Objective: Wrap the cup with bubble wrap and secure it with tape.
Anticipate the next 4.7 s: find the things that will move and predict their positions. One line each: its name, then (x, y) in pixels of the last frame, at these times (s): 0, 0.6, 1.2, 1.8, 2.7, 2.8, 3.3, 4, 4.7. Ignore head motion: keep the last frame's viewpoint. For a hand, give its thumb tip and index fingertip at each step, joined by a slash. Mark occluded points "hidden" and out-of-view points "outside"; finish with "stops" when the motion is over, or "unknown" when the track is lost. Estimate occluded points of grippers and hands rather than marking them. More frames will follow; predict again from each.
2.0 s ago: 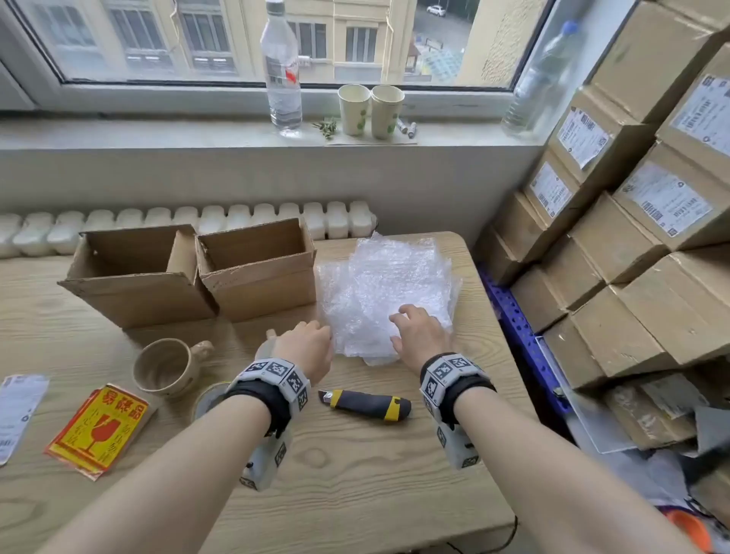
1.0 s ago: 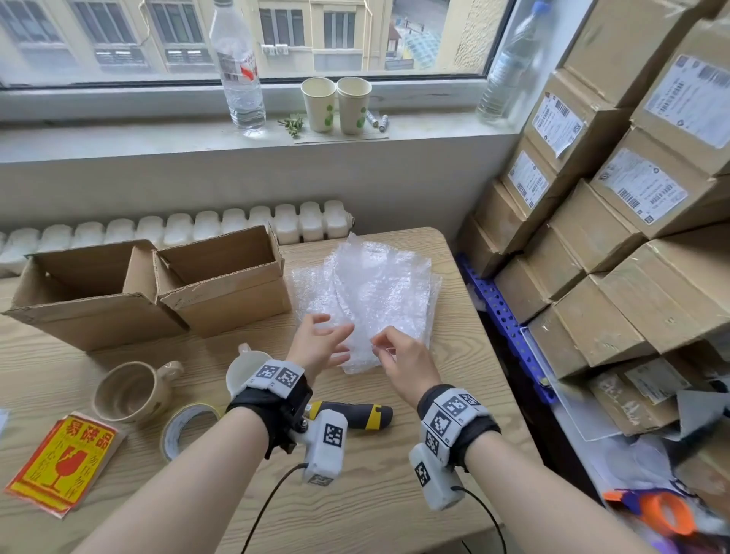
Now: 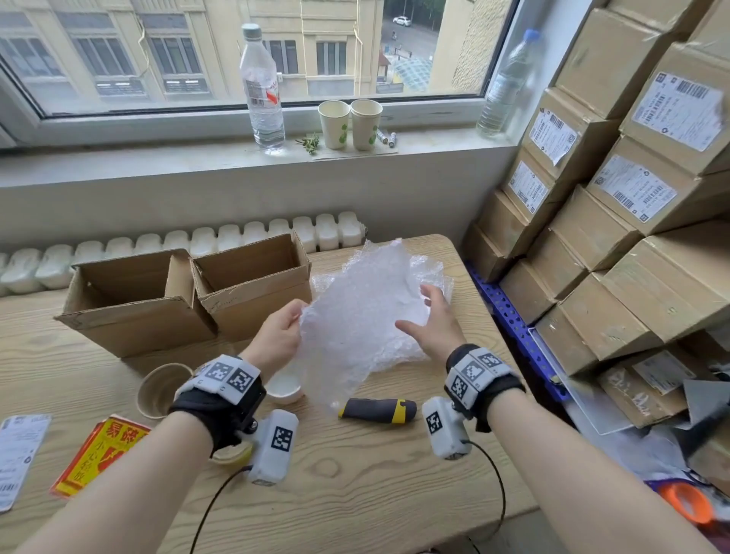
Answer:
bubble wrap pouch: (359, 320) (374, 263) (343, 313) (363, 298) (326, 340) (327, 340) (317, 335) (290, 335) (284, 366)
small white cup: (284, 384) (284, 384) (284, 384) (284, 384) (285, 373) (289, 373) (273, 358) (264, 362) (268, 364)
left hand: (308, 319)/(315, 326) (338, 279)/(336, 266) (345, 344)/(349, 348) (381, 316)/(382, 316) (298, 407)/(279, 345) (295, 408)/(282, 343) (288, 368)/(261, 344) (290, 362)/(240, 357) (293, 388)/(255, 348)
right hand: (397, 321)/(419, 286) (408, 272)/(413, 266) (346, 354)/(355, 334) (392, 301)/(394, 302) (340, 333)/(349, 341) (338, 336)/(347, 344) (332, 328)/(341, 337) (294, 341)/(304, 353) (294, 368)/(293, 370)

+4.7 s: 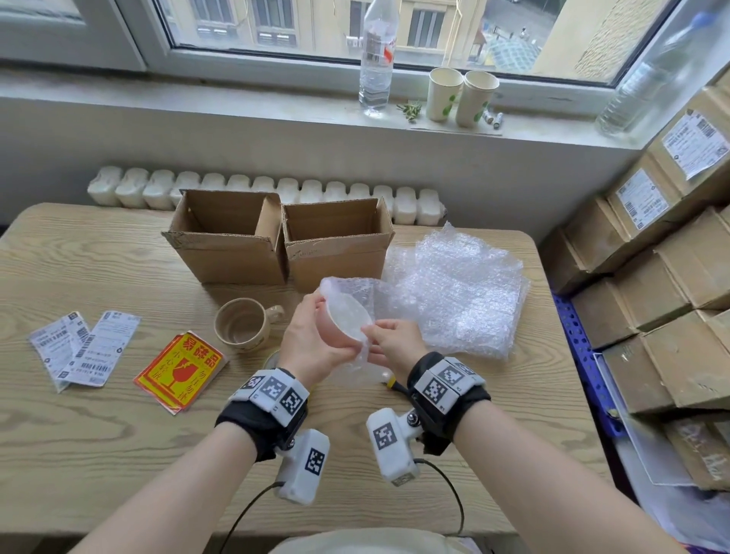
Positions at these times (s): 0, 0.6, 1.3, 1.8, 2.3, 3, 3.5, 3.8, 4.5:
bubble wrap pouch: (354, 326) (345, 333) (337, 324) (339, 332) (327, 337) (306, 366) (287, 369) (291, 368) (313, 358)
small white cup: (343, 320) (345, 330) (350, 329) (347, 338) (342, 338) (332, 356) (337, 346) stops
left hand: (360, 348)/(331, 302) (314, 347)/(316, 352) (313, 350)/(312, 344) (306, 358)/(302, 361) (311, 355)/(299, 321) (274, 345)/(302, 329) (263, 364)/(267, 356) (272, 381)/(277, 382) (284, 344)/(285, 346)
right hand: (362, 330)/(360, 332) (375, 340)/(370, 340) (381, 337)/(381, 343) (376, 319)/(385, 333) (377, 307)/(377, 314) (355, 386)/(359, 331) (345, 425)/(336, 362) (356, 396)/(344, 371) (364, 398)/(376, 336)

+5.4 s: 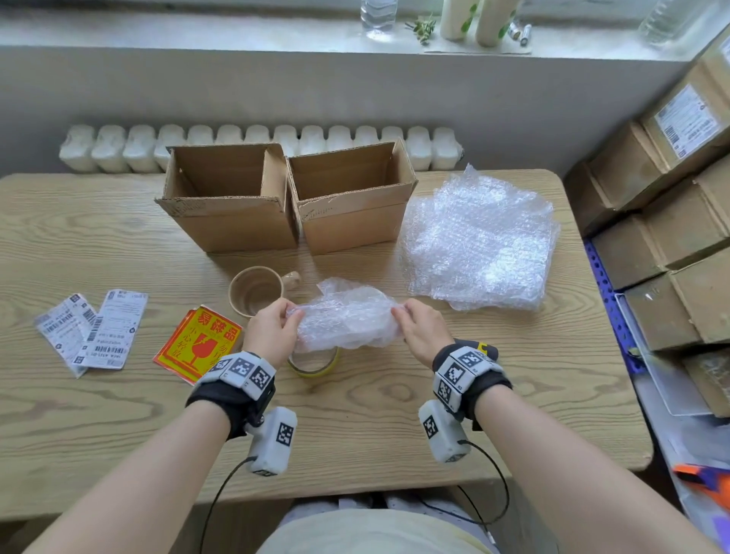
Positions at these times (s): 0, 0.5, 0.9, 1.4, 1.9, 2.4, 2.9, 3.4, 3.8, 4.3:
bubble wrap pouch: (347, 316) (346, 303) (344, 328) (333, 355) (361, 333) stops
yellow tape roll: (314, 359) (314, 359) (316, 358) (303, 389) (334, 347) (347, 342) (348, 337) (345, 328) (343, 319) (345, 316)
left hand: (300, 310)/(298, 320) (304, 314)/(298, 323) (324, 382)/(312, 363) (297, 395)/(301, 385) (324, 349)/(328, 343) (346, 332)/(349, 332) (354, 321)/(352, 325) (353, 322)/(343, 330) (353, 302)/(330, 326) (361, 282)/(357, 289)
right hand: (396, 305)/(401, 322) (399, 334)/(368, 315) (368, 346)/(353, 314) (364, 347)/(346, 314) (364, 330)/(349, 310) (354, 321)/(346, 313) (360, 304)/(360, 308) (357, 300)/(365, 302) (380, 278)/(387, 283) (364, 302)/(379, 251)

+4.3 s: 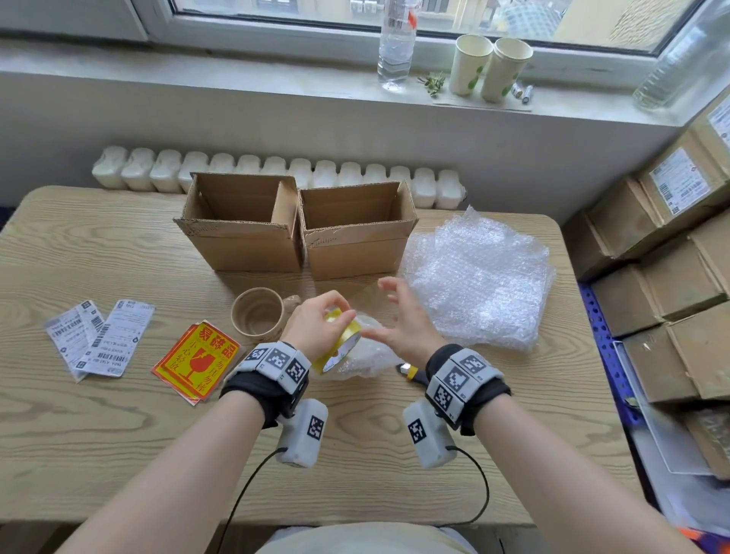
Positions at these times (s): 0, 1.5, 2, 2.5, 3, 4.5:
bubble wrap pouch: (365, 348) (365, 348) (370, 320) (374, 323) (347, 327) (345, 345)
yellow tape roll: (339, 342) (341, 358) (349, 348) (349, 346) (347, 341) (319, 384)
black and yellow utility knife: (414, 374) (414, 374) (414, 374) (414, 374) hidden (432, 376)
left hand: (357, 310)/(353, 316) (353, 314)/(353, 322) (356, 309)/(343, 330) (352, 308)/(343, 338) (350, 313)/(336, 340) (332, 348)/(331, 348)
right hand: (359, 330)/(377, 282) (373, 305)/(375, 317) (376, 313)/(379, 325) (372, 337)/(354, 317) (356, 367)/(353, 315) (428, 388)/(433, 364)

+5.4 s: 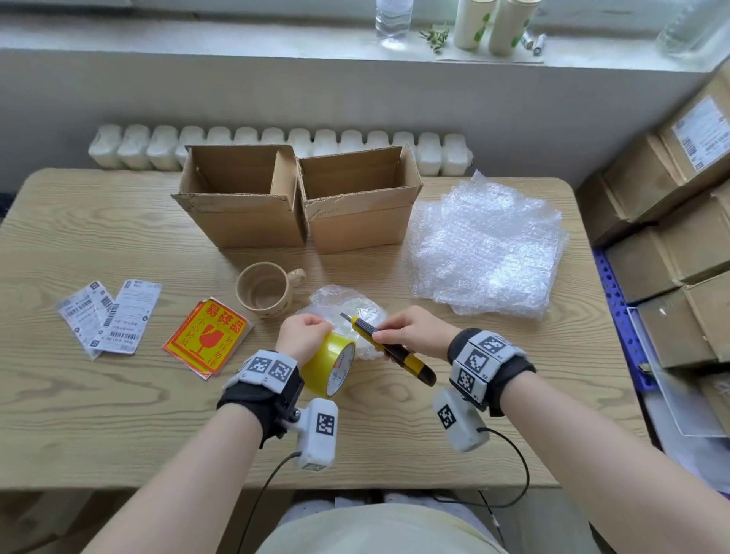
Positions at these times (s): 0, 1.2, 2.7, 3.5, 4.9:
bubble wrap pouch: (344, 315) (344, 315) (338, 313) (329, 322) (352, 318)
yellow tape roll: (327, 364) (329, 362) (318, 373) (279, 384) (280, 385)
black and yellow utility knife: (390, 350) (424, 359) hidden hidden hidden
left hand: (330, 323)/(332, 327) (329, 319)/(331, 325) (326, 352)/(327, 343) (301, 391)/(289, 386) (330, 323)/(318, 293)
right hand: (374, 335)/(373, 344) (404, 350)/(401, 352) (344, 338)/(345, 317) (365, 337)/(364, 307) (386, 325)/(405, 317)

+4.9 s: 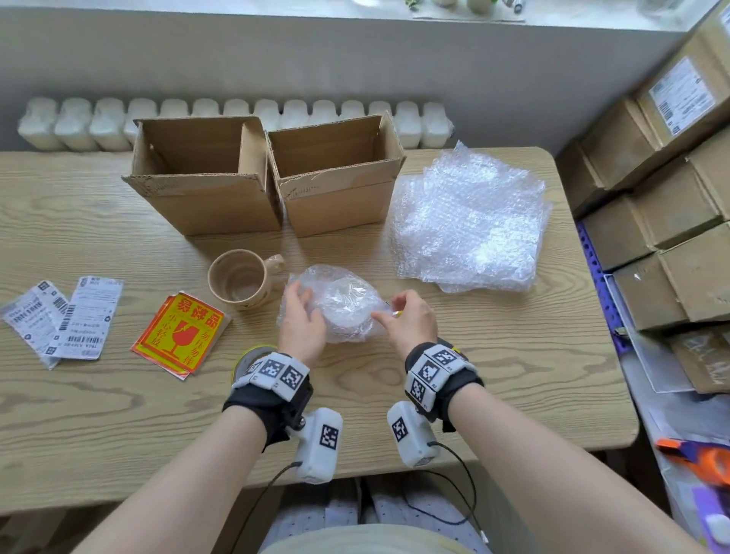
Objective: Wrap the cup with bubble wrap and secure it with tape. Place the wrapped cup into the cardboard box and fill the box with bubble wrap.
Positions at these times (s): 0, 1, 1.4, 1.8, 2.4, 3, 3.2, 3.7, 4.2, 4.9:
bubble wrap pouch: (338, 304) (352, 293) (347, 216) (347, 118) (369, 118) (379, 199) (380, 210) (347, 187) (335, 212) (354, 207)
open cardboard box: (334, 174) (334, 174) (334, 174) (334, 174) (342, 193) (344, 217) (348, 213) (349, 219) (353, 229) (348, 221)
left hand: (315, 311)/(300, 280) (330, 307)/(332, 285) (316, 235)/(324, 207) (315, 153)/(304, 103) (288, 223)/(307, 213) (323, 237)/(321, 239) (334, 250)/(304, 202) (337, 260)/(296, 181) (333, 277)/(315, 233) (337, 259)/(317, 213)
right hand: (374, 309)/(393, 300) (367, 302)/(371, 277) (371, 229)/(373, 195) (366, 125)/(380, 114) (406, 129)/(415, 122) (417, 207)/(431, 180) (415, 213)/(428, 187) (367, 192)/(378, 168) (359, 214)/(370, 208) (351, 226)/(357, 234)

